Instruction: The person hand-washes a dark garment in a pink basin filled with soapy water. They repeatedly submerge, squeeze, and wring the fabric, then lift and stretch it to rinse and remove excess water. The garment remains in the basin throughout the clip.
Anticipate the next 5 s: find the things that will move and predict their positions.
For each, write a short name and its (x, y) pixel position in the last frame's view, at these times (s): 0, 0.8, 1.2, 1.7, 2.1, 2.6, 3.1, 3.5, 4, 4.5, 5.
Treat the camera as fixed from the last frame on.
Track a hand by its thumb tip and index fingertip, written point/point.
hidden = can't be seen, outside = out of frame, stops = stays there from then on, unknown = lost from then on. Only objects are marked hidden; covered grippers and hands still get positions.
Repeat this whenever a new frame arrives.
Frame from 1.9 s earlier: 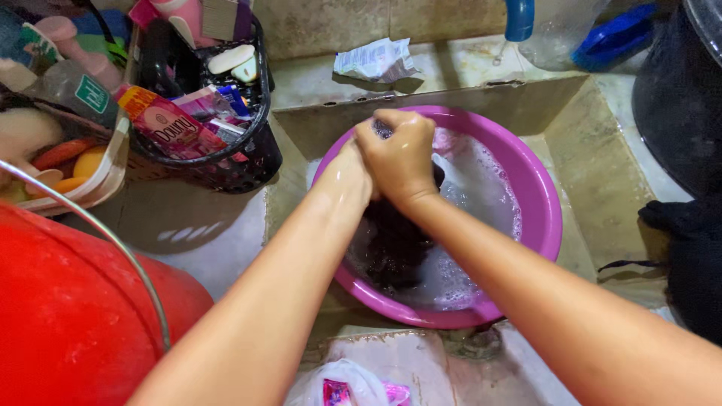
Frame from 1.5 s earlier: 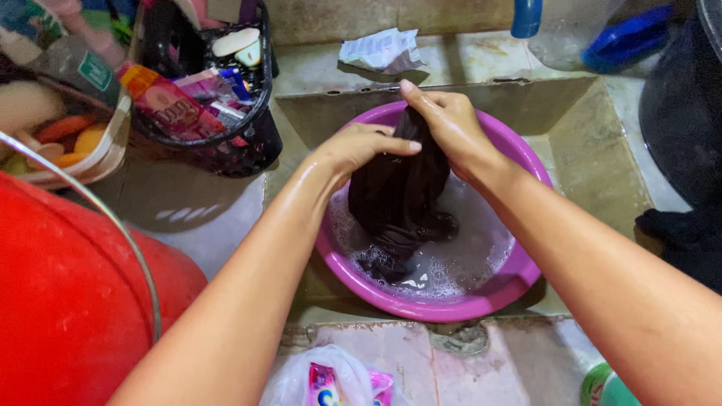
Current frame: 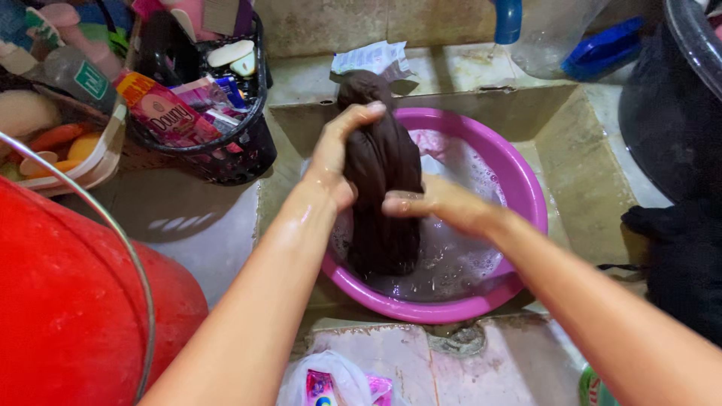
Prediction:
dark brown garment: (381, 175) (445, 186) (405, 211) (419, 193) (443, 209) (416, 197) (408, 185) (435, 221) (435, 221) (425, 208) (431, 219)
left hand: (378, 108)/(395, 120) (423, 139)/(437, 148) (377, 189)/(376, 188) (372, 126)/(376, 139) (434, 147)/(435, 159) (398, 224)/(391, 165) (405, 253)/(397, 218) (384, 166)/(372, 164) (387, 129)/(388, 135) (403, 233)/(396, 199) (424, 211)/(411, 206)
right hand: (388, 208)/(378, 181) (435, 139)/(442, 143) (424, 187)/(446, 149) (435, 170)/(437, 176) (432, 141)/(444, 155) (408, 232)/(425, 169) (431, 240)/(435, 228) (420, 142)/(413, 135) (403, 122)/(395, 98) (436, 248)/(435, 194) (441, 249)/(438, 189)

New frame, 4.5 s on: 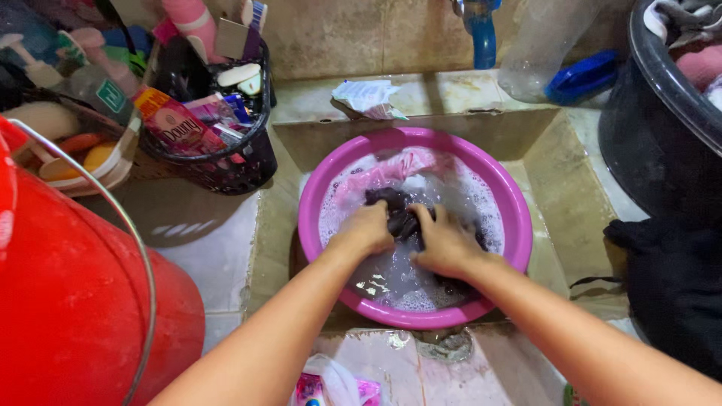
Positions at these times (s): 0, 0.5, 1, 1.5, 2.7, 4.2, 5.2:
dark brown garment: (404, 220) (409, 230) (399, 232) (418, 213) (394, 221) (406, 218) (384, 202)
left hand: (387, 247)/(381, 214) (406, 224)/(395, 220) (388, 158)/(411, 171) (400, 164)/(392, 175) (387, 177)/(383, 179) (402, 173)/(387, 187) (371, 258)/(354, 206)
right hand: (418, 260)/(417, 209) (422, 261)/(420, 204) (356, 202)/(370, 193) (448, 156)/(467, 158) (420, 257)/(412, 216) (437, 177)/(425, 176) (419, 263)/(408, 206)

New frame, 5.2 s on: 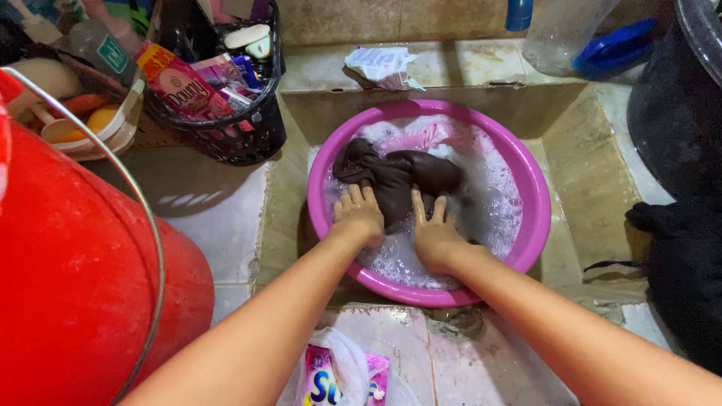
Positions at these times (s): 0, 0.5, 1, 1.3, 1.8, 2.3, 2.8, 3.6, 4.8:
dark brown garment: (395, 180) (410, 203) (391, 181) (400, 185) (396, 158) (399, 160) (403, 166) (427, 174) (405, 197)
left hand: (378, 238)/(361, 184) (380, 211)/(364, 199) (347, 111)/(383, 130) (384, 126)/(407, 128) (348, 115)/(357, 128) (403, 164)/(377, 192) (360, 159)/(360, 166) (315, 126)/(316, 140) (454, 175)/(443, 179)
right hand: (427, 245)/(418, 187) (414, 244)/(427, 200) (401, 157)/(397, 151) (363, 125)/(382, 129) (493, 85)/(494, 104) (423, 178)/(425, 181) (523, 140)/(503, 140) (532, 137)/(501, 144) (427, 151)/(425, 164)

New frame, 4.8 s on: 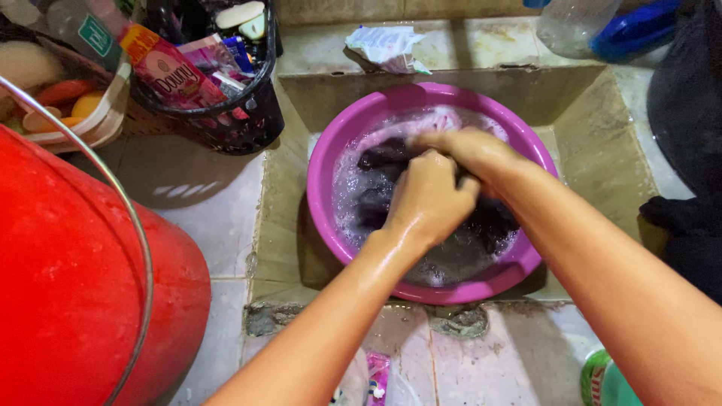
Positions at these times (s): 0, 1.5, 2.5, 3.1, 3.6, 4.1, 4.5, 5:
dark brown garment: (412, 194) (388, 196) (394, 161) (418, 203) (401, 215) (392, 213) (399, 214) (405, 185)
left hand: (465, 173)/(453, 176) (314, 142)/(308, 137) (352, 100)/(359, 69) (398, 127)/(414, 132) (383, 174)/(369, 143) (365, 114)/(378, 111) (405, 106)/(415, 111) (416, 145)/(394, 134)
right hand: (435, 144)/(432, 159) (460, 228)/(472, 204) (417, 210)/(433, 157) (406, 121)/(415, 125) (401, 174)/(416, 163) (339, 161)/(351, 145) (366, 118)/(383, 116) (411, 125)/(411, 138)

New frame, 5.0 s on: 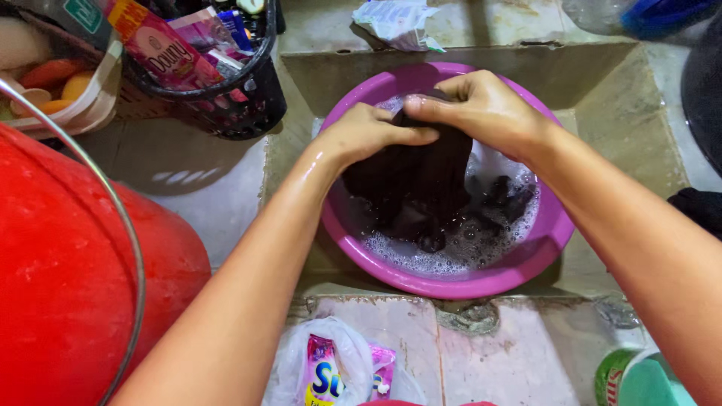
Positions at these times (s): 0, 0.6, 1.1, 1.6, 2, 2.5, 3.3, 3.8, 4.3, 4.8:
dark brown garment: (415, 175) (417, 200) (416, 169) (399, 138) (405, 172) (429, 170) (426, 190) (412, 165) (418, 170) (401, 145)
left hand: (428, 132)/(404, 119) (387, 84)/(415, 75) (427, 115)/(436, 128) (378, 65)/(400, 82) (396, 123)/(420, 119) (399, 122)/(395, 125) (429, 165)/(425, 158) (399, 95)/(414, 97) (453, 122)/(452, 130) (369, 83)/(366, 84)
right hand: (423, 109)/(422, 123) (347, 148)/(361, 138) (430, 83)/(432, 92) (408, 188)/(419, 150) (366, 154)/(380, 130) (452, 124)/(458, 123) (461, 150)/(461, 143) (451, 160)/(445, 140) (482, 91)/(477, 58) (483, 158)/(482, 146)

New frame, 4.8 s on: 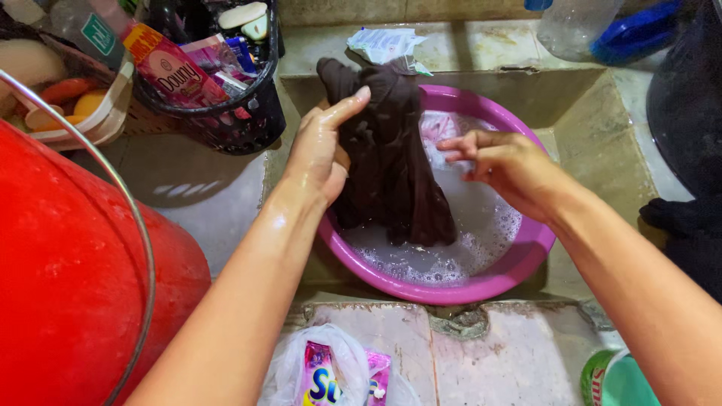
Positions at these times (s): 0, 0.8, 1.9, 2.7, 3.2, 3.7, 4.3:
dark brown garment: (389, 158) (408, 186) (399, 190) (412, 193) (399, 201) (404, 186) (380, 201)
left hand: (358, 102)/(355, 103) (351, 149)/(328, 143) (370, 205)/(378, 159) (352, 149)/(368, 148) (380, 120)/(402, 122) (364, 109)/(372, 111) (392, 129)/(404, 128)
right hand: (464, 169)/(463, 159) (469, 155)/(473, 141) (429, 220)/(414, 164) (481, 170)/(447, 149) (372, 122)/(369, 139) (431, 108)/(447, 119) (336, 148)/(346, 142)

